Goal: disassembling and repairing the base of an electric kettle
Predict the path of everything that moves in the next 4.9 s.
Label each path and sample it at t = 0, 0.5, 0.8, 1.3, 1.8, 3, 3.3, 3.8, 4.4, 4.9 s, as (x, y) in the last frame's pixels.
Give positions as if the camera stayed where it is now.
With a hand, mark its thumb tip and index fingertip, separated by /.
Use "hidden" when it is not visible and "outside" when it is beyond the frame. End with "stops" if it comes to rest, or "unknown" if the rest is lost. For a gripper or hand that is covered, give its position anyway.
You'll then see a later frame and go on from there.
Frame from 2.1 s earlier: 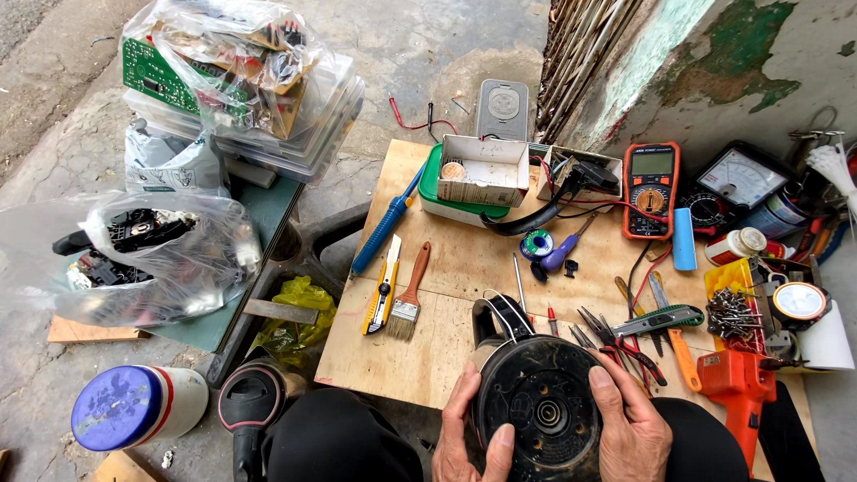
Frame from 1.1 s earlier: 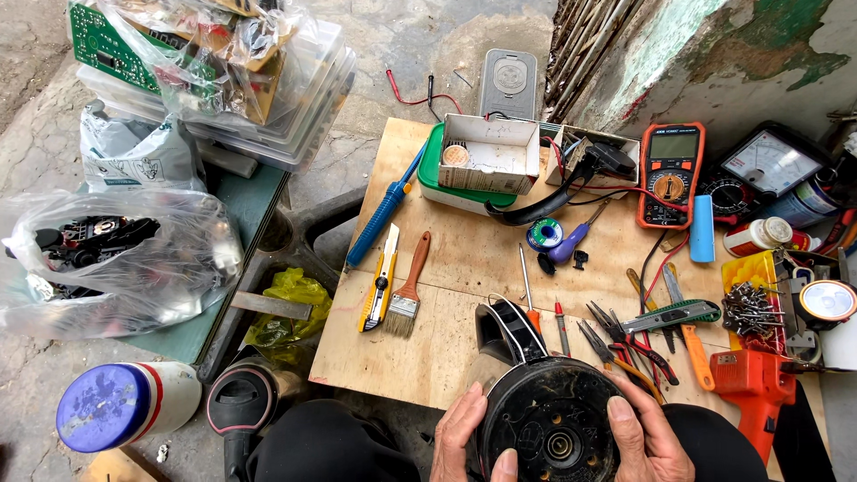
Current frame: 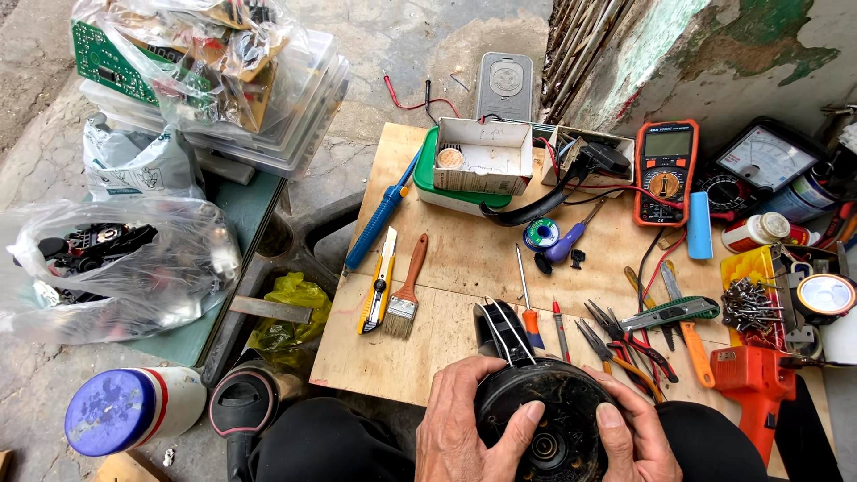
black electric kettle with round base: (546, 428) (545, 433) (546, 434) (555, 413) (550, 366) (543, 369) stops
left hand: (534, 408)/(502, 365) (531, 404)/(510, 368) (535, 405)/(509, 373) (525, 390)/(492, 357) (495, 386)/(475, 351) (488, 368)/(487, 372) (502, 392)/(494, 389) (488, 376)/(482, 380) (488, 392)/(487, 356) (525, 413)/(497, 330)
right hand: (606, 403)/(595, 377) (602, 409)/(592, 380) (611, 407)/(597, 381) (599, 410)/(599, 374) (590, 312)/(569, 301) (551, 402)/(568, 340) (550, 403)/(568, 342) (556, 403)/(568, 340) (546, 412)/(562, 335) (551, 414)/(563, 344)

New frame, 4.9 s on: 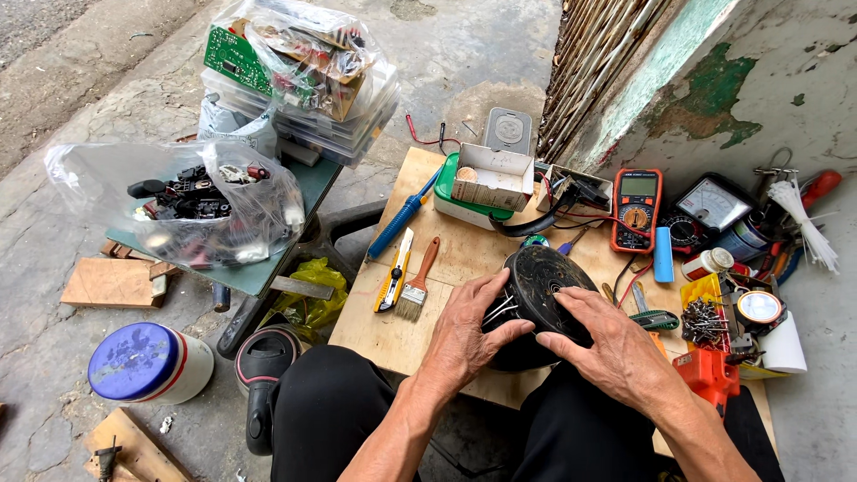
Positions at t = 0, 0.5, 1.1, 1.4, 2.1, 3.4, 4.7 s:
black electric kettle with round base: (542, 305) (538, 308) (534, 327) (533, 330) (543, 330) (550, 327) (549, 320)
left hand: (527, 325)/(508, 270) (526, 336)/(502, 272) (497, 293)/(494, 275) (501, 294)/(496, 274) (526, 278)/(528, 269) (531, 333)/(493, 301) (519, 270)/(524, 262)
right hand: (543, 339)/(554, 293) (542, 349)/(550, 303) (602, 301)/(603, 282) (570, 309)/(564, 300) (581, 334)/(591, 320) (583, 331)/(598, 316) (553, 391)/(593, 302)

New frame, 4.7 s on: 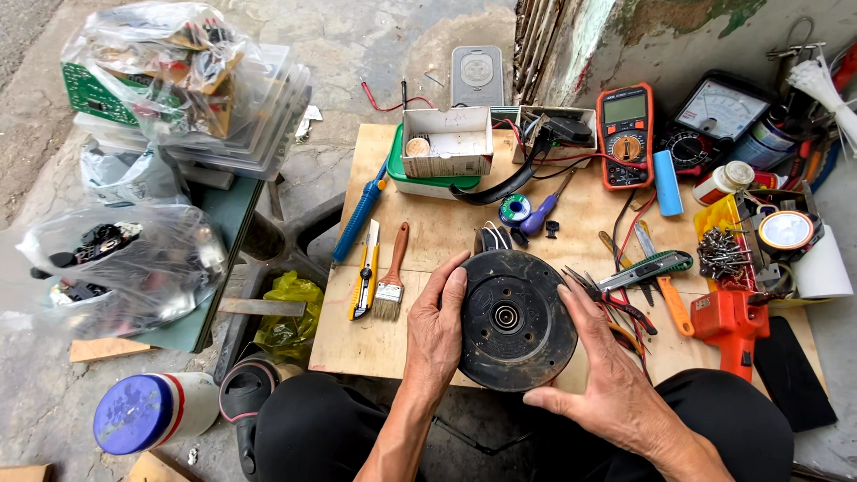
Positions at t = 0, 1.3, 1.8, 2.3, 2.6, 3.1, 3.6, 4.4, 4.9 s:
black electric kettle with round base: (510, 320) (512, 313) (513, 312) (511, 311) (510, 311) (514, 313) (512, 316) (453, 325) (467, 323)
left hand: (461, 273)/(472, 255) (455, 274)/(462, 256) (454, 275)/(461, 258) (454, 276)/(461, 257) (454, 276)/(460, 257) (483, 285)/(464, 261) (488, 290)/(465, 261) (429, 304)/(407, 277) (443, 300)/(419, 275)
right hand: (529, 398)/(561, 286) (544, 393)/(562, 277) (547, 391)/(561, 273) (544, 391)/(559, 271) (546, 389)/(557, 272) (552, 391)/(561, 272) (563, 333)/(575, 258) (512, 293)/(501, 276) (530, 299)/(516, 278)

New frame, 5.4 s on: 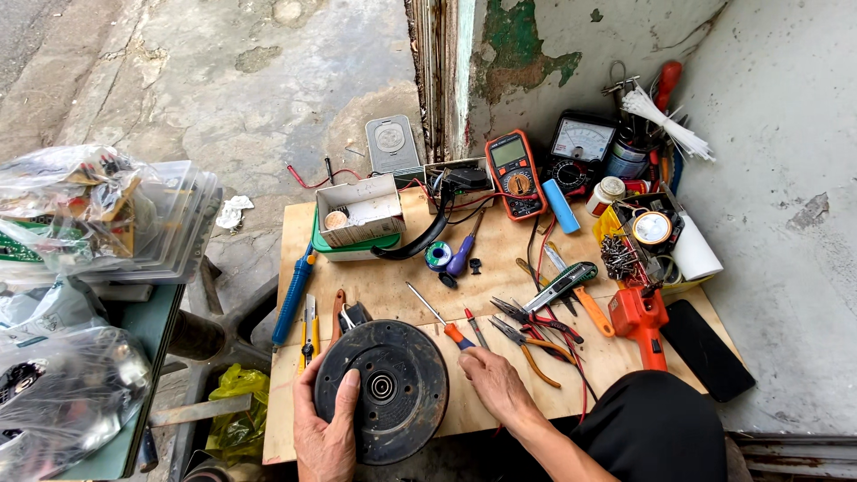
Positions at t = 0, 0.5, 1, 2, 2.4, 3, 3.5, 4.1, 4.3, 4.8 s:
black electric kettle with round base: (382, 390) (392, 369) (390, 358) (391, 355) (390, 358) (387, 374) (388, 375) (379, 384) stops
small screw: hidden hidden hidden hidden (537, 233) (525, 272) (505, 290) (370, 351) stops
left hand: (351, 376)/(329, 354) (365, 353)/(341, 337) (371, 345)/(346, 331) (373, 344)/(350, 328) (368, 344)/(346, 326) (359, 351)/(342, 332) (360, 354)/(343, 334) (353, 360)/(340, 337) stops
right hand: (463, 358)/(466, 374) (586, 219)/(580, 228) (595, 227)/(585, 238) (577, 230)/(578, 234) (546, 240)/(537, 230) (531, 285)/(535, 262) (508, 301)/(514, 282) (375, 357)/(375, 351) stops

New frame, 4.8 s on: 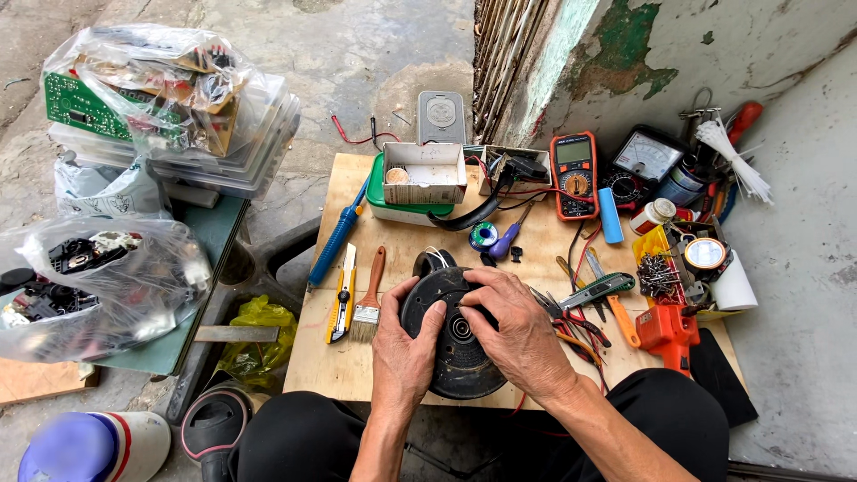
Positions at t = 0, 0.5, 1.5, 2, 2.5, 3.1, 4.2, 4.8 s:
black electric kettle with round base: (458, 332) (456, 334) (459, 332) (457, 331) (458, 330) (455, 323) (455, 313) (455, 320)
right hand: (463, 308)/(464, 305) (456, 311)/(459, 304) (463, 311)/(463, 303) (459, 306)/(461, 301) (459, 300)/(466, 302) (455, 297)/(460, 288) (655, 259)/(646, 259) (647, 247)/(648, 252)

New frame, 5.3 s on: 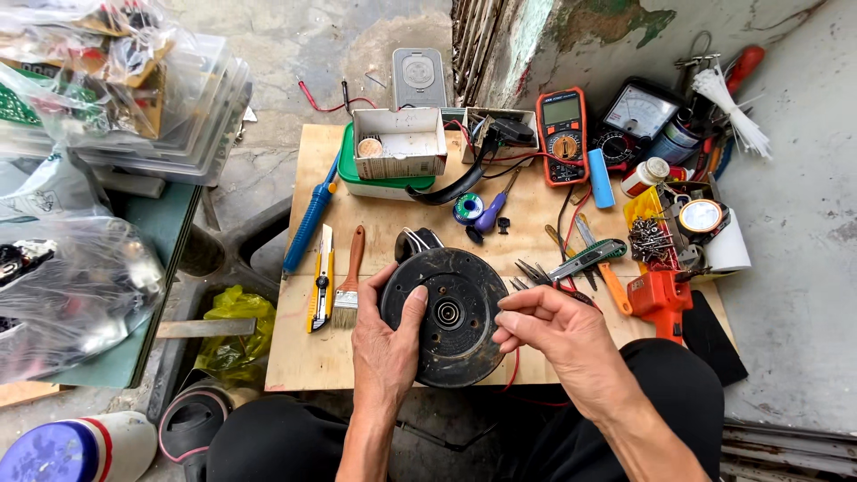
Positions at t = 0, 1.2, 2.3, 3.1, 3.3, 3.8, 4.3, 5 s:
black electric kettle with round base: (445, 316) (441, 324) (440, 317) (439, 300) (438, 299) (441, 297) (446, 311) (441, 322)
small screw: (498, 311) (467, 328) (467, 320) hidden hidden hidden hidden hidden
small screw: hidden hidden hidden hidden hidden (601, 189) (570, 237) (437, 337)
right hand: (502, 320)/(496, 307) (472, 331)/(471, 328) (471, 322)/(477, 320) (643, 210)/(625, 220) (635, 228)/(632, 228) (607, 190)/(601, 186) (576, 245)/(576, 237) (443, 341)/(440, 333)

